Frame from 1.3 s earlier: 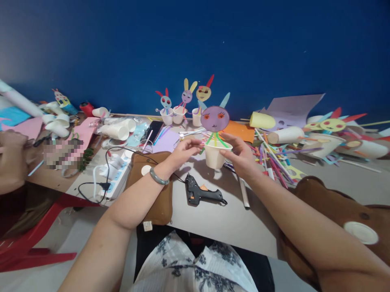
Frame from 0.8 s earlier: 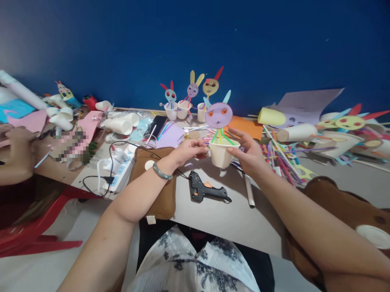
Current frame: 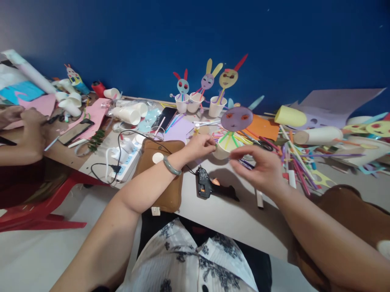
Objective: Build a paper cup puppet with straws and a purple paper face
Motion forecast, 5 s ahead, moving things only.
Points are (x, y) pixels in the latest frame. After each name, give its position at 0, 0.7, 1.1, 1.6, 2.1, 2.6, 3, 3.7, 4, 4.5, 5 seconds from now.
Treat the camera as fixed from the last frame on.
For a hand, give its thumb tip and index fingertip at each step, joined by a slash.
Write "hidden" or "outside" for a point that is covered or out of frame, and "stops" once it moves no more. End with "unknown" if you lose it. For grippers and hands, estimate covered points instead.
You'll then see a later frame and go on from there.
black hot glue gun: (211, 186) (211, 186) (208, 184) (217, 184) (234, 172) (252, 160) (252, 160) (246, 156) (243, 154) stops
left hand: (215, 149)/(214, 147) (212, 152)/(214, 149) (196, 155)/(201, 154) (195, 159)/(199, 159) (195, 158)/(199, 160) (195, 160)/(198, 162) (202, 158)/(203, 158) (214, 139)/(214, 136) (213, 141)/(214, 137) (216, 142)/(217, 139) (216, 140)/(216, 138)
right hand: (228, 162)/(229, 155) (218, 193)/(215, 187) (224, 191)/(214, 184) (232, 189)/(226, 184) (237, 181)/(234, 175) (240, 168)/(245, 162) (238, 167)/(244, 163) (236, 163)/(245, 168) (234, 161)/(241, 167) (233, 162)/(240, 168) (234, 162)/(244, 169)

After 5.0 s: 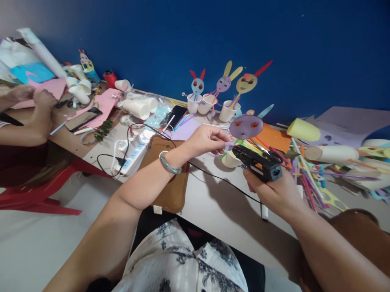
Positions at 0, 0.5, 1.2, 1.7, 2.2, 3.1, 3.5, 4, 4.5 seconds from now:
black hot glue gun: (257, 162) (256, 163) (255, 163) (255, 162) (255, 163) (257, 163) (226, 179) (210, 199) (210, 199)
small purple paper circle with pen marks: (229, 147) (229, 144) (230, 145) (230, 145) (230, 145) (229, 147) (221, 140) (224, 154) (230, 160)
left hand: (230, 145)/(230, 143) (231, 143)/(228, 141) (231, 144)/(231, 143) (231, 145)/(231, 143) (230, 145)/(231, 143) (229, 145)/(231, 144) (218, 139)/(221, 136) (223, 155)/(224, 150) (236, 162)/(236, 154)
right hand: (245, 170)/(255, 179) (245, 170)/(253, 179) (243, 171)/(249, 177) (244, 171)/(251, 177) (244, 170)/(251, 177) (245, 170)/(252, 176) (229, 188)/(230, 185) (224, 181)/(227, 178) (238, 166)/(241, 163)

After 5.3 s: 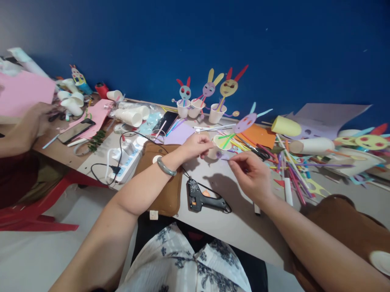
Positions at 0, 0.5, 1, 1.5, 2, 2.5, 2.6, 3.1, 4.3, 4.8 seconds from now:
paper cup puppet with purple face: (230, 136) (235, 135) (236, 141) (237, 139) (244, 140) (242, 143) (241, 145) (227, 134) stops
small purple paper circle with pen marks: (224, 157) (223, 157) (226, 157) (234, 164) (245, 168) (244, 168) (243, 169) (258, 153) (220, 159) (229, 153)
small plain purple paper circle: hidden hidden hidden hidden (237, 170) (236, 174) (236, 176) (244, 176) (233, 194) (233, 194)
left hand: (216, 146)/(211, 148) (208, 147)/(213, 139) (205, 143)/(211, 138) (219, 141)/(217, 148) (222, 145)/(217, 148) (224, 145)/(220, 149) (224, 148)/(220, 152) (218, 141)/(214, 147) (224, 153)/(220, 154) (227, 149)/(219, 153)
right hand: (231, 161)/(231, 163) (225, 156)/(227, 158) (229, 157)/(231, 159) (238, 166)/(240, 168) (247, 166)/(251, 167) (247, 169)/(250, 170) (246, 170)/(251, 173) (260, 154)/(264, 156) (221, 160)/(225, 163) (232, 156)/(234, 157)

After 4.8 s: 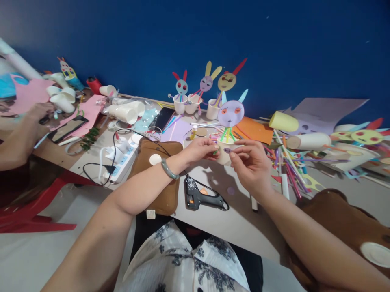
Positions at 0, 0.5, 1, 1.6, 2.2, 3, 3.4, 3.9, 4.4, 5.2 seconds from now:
paper cup puppet with purple face: (228, 131) (230, 137) (236, 133) (236, 131) (243, 136) (247, 134) (246, 134) (249, 139) (254, 142) (261, 146)
small purple paper circle with pen marks: (227, 150) (231, 150) (238, 152) (239, 149) (225, 151) (228, 152) (227, 151) (225, 148) hidden hidden
left hand: (225, 145)/(217, 150) (221, 149)/(217, 146) (227, 150)/(227, 145) (229, 141)/(226, 136) (232, 152)/(230, 145) (231, 163)/(236, 147) (230, 155)/(233, 147) (229, 149)/(229, 144) (230, 147)/(231, 142) (229, 158)/(239, 145)
right hand: (230, 153)/(232, 154) (232, 152)/(236, 153) (237, 151)/(243, 154) (240, 151)/(243, 153) (226, 149)/(230, 154) (226, 150)/(231, 155) (225, 151)/(229, 155) (226, 154)/(226, 152) (233, 151)/(239, 144) (238, 154)/(232, 151)

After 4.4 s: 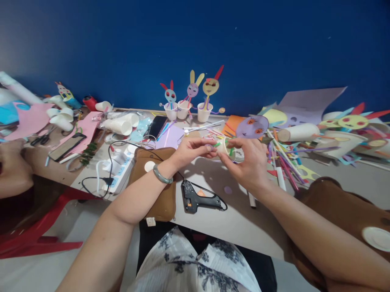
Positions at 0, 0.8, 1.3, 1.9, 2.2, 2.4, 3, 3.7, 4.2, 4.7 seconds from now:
paper cup puppet with purple face: (236, 141) (243, 144) (242, 144) (244, 142) (242, 142) (240, 142) (233, 139) (210, 134) stops
left hand: (216, 147)/(219, 143) (217, 158)/(226, 145) (216, 158)/(226, 143) (219, 158)/(220, 148) (217, 155)/(216, 154) (217, 156)/(213, 156) (204, 169)/(203, 165) (195, 170)/(197, 168) (194, 169)/(200, 167) (196, 161)/(199, 161)
right hand: (222, 151)/(226, 144) (226, 153)/(221, 151) (226, 154)/(221, 152) (228, 152)/(224, 151) (227, 152)/(224, 150) (226, 152)/(222, 150) (223, 151)/(218, 150) (210, 148)/(204, 139) (206, 178)/(206, 174) (212, 204)/(204, 197)

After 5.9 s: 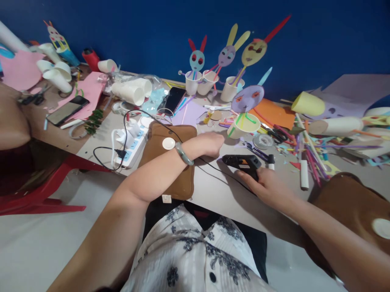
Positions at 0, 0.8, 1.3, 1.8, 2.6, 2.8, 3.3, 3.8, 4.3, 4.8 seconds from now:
black hot glue gun: (243, 164) (242, 163) (244, 162) (247, 163) (260, 156) (270, 153) (273, 155) (261, 159) (251, 163) (245, 164)
right hand: (236, 171)/(253, 183) (236, 171)/(252, 180) (237, 170)/(254, 179) (241, 171)/(261, 184) (246, 163)/(247, 173) (254, 160)/(248, 159) (258, 160)/(249, 170) unknown

